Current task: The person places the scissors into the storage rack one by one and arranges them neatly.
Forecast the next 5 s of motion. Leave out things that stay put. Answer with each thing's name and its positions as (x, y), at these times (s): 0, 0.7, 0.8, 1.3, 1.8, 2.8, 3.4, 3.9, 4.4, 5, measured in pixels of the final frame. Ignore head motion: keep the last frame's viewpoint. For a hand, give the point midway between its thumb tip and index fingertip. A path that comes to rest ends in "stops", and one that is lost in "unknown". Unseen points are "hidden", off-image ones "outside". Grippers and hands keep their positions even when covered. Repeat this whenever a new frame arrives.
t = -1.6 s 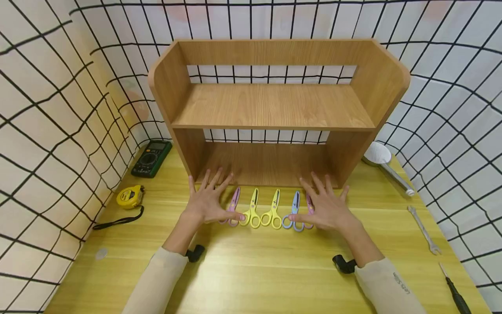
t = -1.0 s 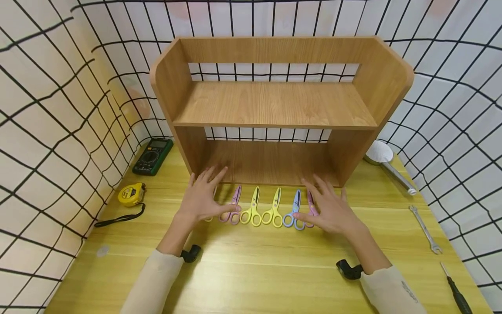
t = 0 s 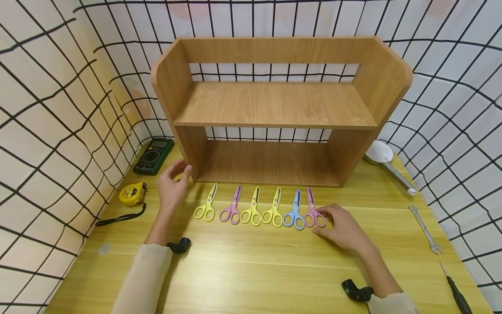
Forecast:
pink scissors: (313, 212) (311, 206) (309, 200) (288, 144) (227, 104) (197, 105) stops
right hand: (318, 219) (320, 211) (318, 207) (296, 155) (234, 109) (212, 107) (278, 152) (300, 200) (299, 218) (304, 217)

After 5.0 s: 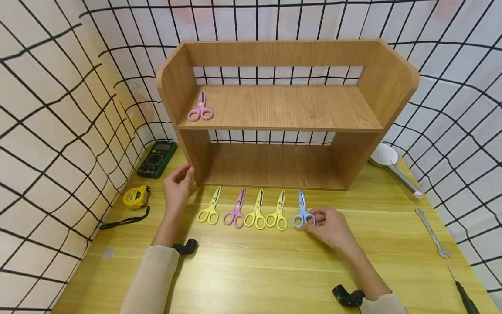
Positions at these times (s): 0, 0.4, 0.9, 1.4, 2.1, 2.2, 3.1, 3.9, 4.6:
blue scissors: (303, 212) (304, 203) (281, 141) (237, 104) (228, 108) stops
right hand: (309, 220) (312, 210) (289, 153) (242, 110) (234, 114) (238, 114) (284, 202) (284, 221) (293, 212)

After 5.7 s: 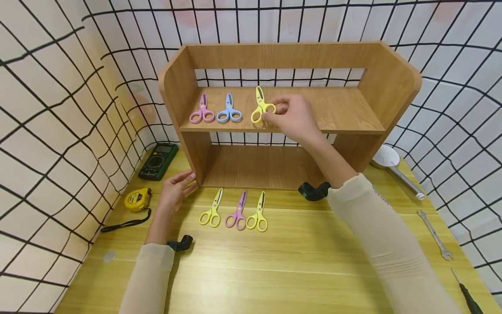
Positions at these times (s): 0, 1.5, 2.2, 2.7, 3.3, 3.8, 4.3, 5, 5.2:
yellow scissors: (259, 214) (259, 214) (259, 214) (261, 213) (269, 209) (288, 174) (290, 113) (282, 109) (282, 109)
right hand: (269, 111) (283, 179) (266, 219) (266, 222) (276, 215) (298, 184) (297, 121) (290, 116) (293, 115)

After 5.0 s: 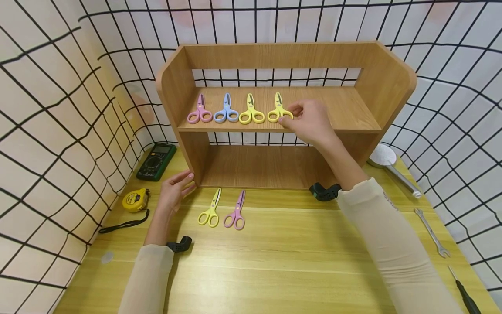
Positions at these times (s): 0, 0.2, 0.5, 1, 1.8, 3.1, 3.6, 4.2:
pink scissors: (237, 213) (237, 213) (237, 213) (237, 213) (237, 213) (274, 185) (315, 115) (308, 109)
right hand: (287, 116) (290, 115) (285, 144) (263, 195) (241, 222) (284, 193) (323, 125) (316, 113)

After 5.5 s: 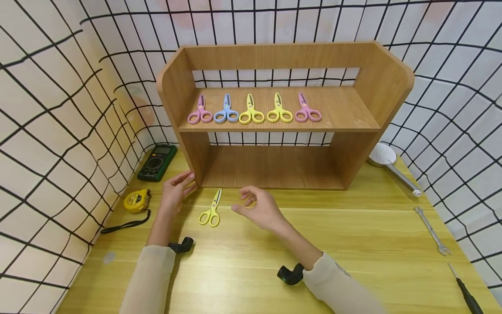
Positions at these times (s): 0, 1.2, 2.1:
yellow scissors: (213, 210) (215, 210) (286, 162)
right hand: (239, 199) (220, 219) (293, 177)

